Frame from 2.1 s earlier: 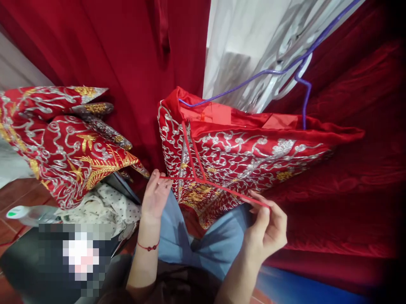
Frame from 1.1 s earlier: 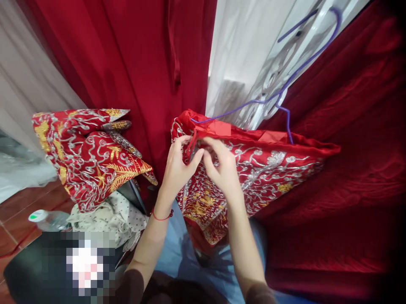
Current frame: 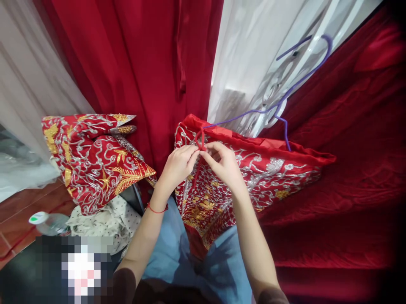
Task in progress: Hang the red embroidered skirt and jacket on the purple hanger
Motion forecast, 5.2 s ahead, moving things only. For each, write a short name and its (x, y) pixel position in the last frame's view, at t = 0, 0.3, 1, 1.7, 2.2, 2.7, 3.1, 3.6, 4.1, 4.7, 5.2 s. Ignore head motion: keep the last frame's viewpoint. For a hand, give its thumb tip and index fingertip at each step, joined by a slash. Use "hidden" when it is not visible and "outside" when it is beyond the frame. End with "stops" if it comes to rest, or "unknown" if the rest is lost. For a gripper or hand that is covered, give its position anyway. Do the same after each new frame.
red embroidered skirt: (222, 190) (221, 182) (220, 186) (226, 185) (230, 185) (228, 186) (230, 186) (228, 189) (227, 176) (239, 175) (245, 178)
left hand: (198, 153)/(201, 156) (179, 137)/(184, 144) (202, 139)/(199, 139) (196, 144)/(196, 148) (207, 147)/(206, 146) (210, 147)/(202, 150) (193, 128)/(191, 132) (180, 126)/(179, 130) (188, 124)/(197, 118) (191, 124)/(191, 120) (190, 128)/(190, 125)
right hand: (199, 152)/(201, 151) (226, 140)/(225, 142) (200, 142)/(201, 146) (213, 138)/(216, 143) (217, 139)/(210, 137) (206, 143)/(202, 142) (219, 137)/(218, 138) (229, 137)/(227, 138) (259, 157)/(261, 147) (303, 153)/(308, 155) (294, 150)/(294, 150)

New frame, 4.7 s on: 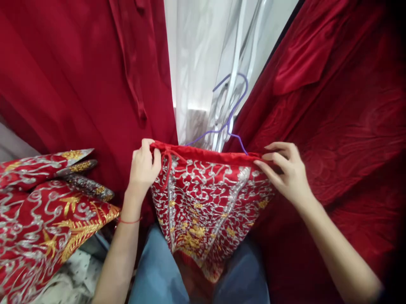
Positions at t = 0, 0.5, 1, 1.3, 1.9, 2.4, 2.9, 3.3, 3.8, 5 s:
red and gold embroidered jacket: (41, 224) (41, 224) (41, 224) (0, 236) outside (97, 154) (133, 174) (145, 165) (129, 179) (128, 179)
left hand: (156, 149)/(157, 145) (156, 152)/(157, 150) (162, 159)/(159, 148) (161, 177)/(152, 155) (84, 256)/(103, 243) (61, 169)/(70, 176) (140, 137)/(137, 135) (163, 139)/(159, 139) (161, 145)/(150, 144) unknown
right hand: (257, 161)/(262, 162) (251, 159)/(252, 158) (231, 161)/(240, 145) (74, 255)/(64, 240) (21, 199)/(25, 193) (89, 105)/(103, 124) (141, 158)/(150, 152) (135, 184)/(145, 180) (164, 135)/(174, 132) (160, 149)/(181, 140)

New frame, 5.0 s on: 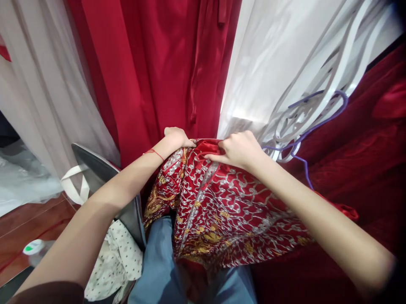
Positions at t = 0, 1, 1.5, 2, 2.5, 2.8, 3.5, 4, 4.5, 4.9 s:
red and gold embroidered jacket: (170, 176) (173, 177) (174, 178) (175, 180) (180, 156) (171, 173) (164, 176) (162, 176) (165, 177) (178, 205)
right hand: (206, 155)/(226, 150) (235, 156)/(242, 158) (235, 156)/(240, 157) (235, 156)/(243, 159) (236, 156)/(244, 159) (235, 157)/(241, 158) (236, 158)/(239, 161) (235, 157)/(240, 159) stops

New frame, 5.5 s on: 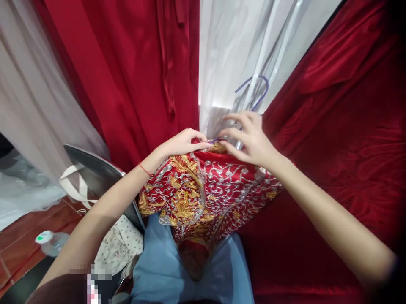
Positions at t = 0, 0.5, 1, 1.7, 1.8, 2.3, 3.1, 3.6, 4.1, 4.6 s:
red and gold embroidered jacket: (174, 190) (174, 194) (174, 198) (173, 195) (174, 196) (188, 190) (194, 190) (184, 183) (179, 165) (186, 164)
purple hanger: (251, 110) (251, 110) (251, 110) (248, 128) (249, 128) (248, 128) (248, 128) (248, 128) (236, 123) (242, 123)
left hand: (213, 146)/(207, 151) (214, 148)/(213, 154) (219, 151)/(210, 170) (198, 165)/(200, 167) (196, 166)/(198, 167) (228, 139)/(231, 142) (242, 135)/(240, 144) (257, 132)/(263, 120) (260, 144)/(256, 148) (275, 143)/(261, 145)
right hand: (224, 138)/(224, 138) (236, 163)/(229, 163) (256, 130)/(244, 151) (252, 143)/(264, 161) (252, 144)/(263, 161) (243, 133)/(240, 147) (246, 163)/(256, 166) (269, 140)/(268, 144) (282, 163)/(279, 160) (374, 201)/(358, 195)

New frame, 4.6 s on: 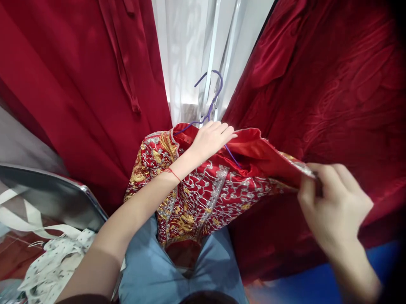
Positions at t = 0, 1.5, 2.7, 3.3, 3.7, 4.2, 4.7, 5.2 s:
red and gold embroidered jacket: (159, 165) (163, 158) (159, 161) (155, 164) (156, 156) (161, 153) (159, 157) (167, 163)
left hand: (236, 134)/(226, 137) (238, 147)/(223, 149) (232, 139)/(227, 140) (234, 143)/(229, 139) (227, 146)/(224, 144) (229, 146)/(222, 144) (229, 149)/(223, 146) (224, 137)/(226, 139)
right hand: (307, 173)/(298, 169) (287, 218)/(284, 214) (262, 220)/(256, 213) (240, 212)/(239, 218) (229, 213)/(232, 232) (319, 231)/(322, 261) (231, 201)/(242, 211) (237, 193)/(236, 205)

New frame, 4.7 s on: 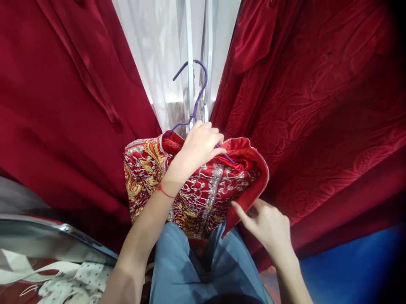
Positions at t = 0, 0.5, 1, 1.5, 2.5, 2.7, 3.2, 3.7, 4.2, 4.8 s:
red and gold embroidered jacket: (149, 169) (159, 175) (226, 169) (164, 183) (196, 171) (191, 169) (196, 173) (196, 177) (199, 181) (205, 184)
left hand: (224, 147)/(217, 145) (216, 135)/(218, 137) (183, 155)/(179, 130) (153, 135)/(155, 145) (161, 125)/(163, 140) (175, 107)/(173, 128) (150, 147)/(147, 144) (147, 152)/(135, 164) (150, 157)/(137, 170) (154, 162)/(144, 171)
right hand: (235, 201)/(247, 208) (242, 196)/(243, 209) (214, 192)/(217, 196) unknown

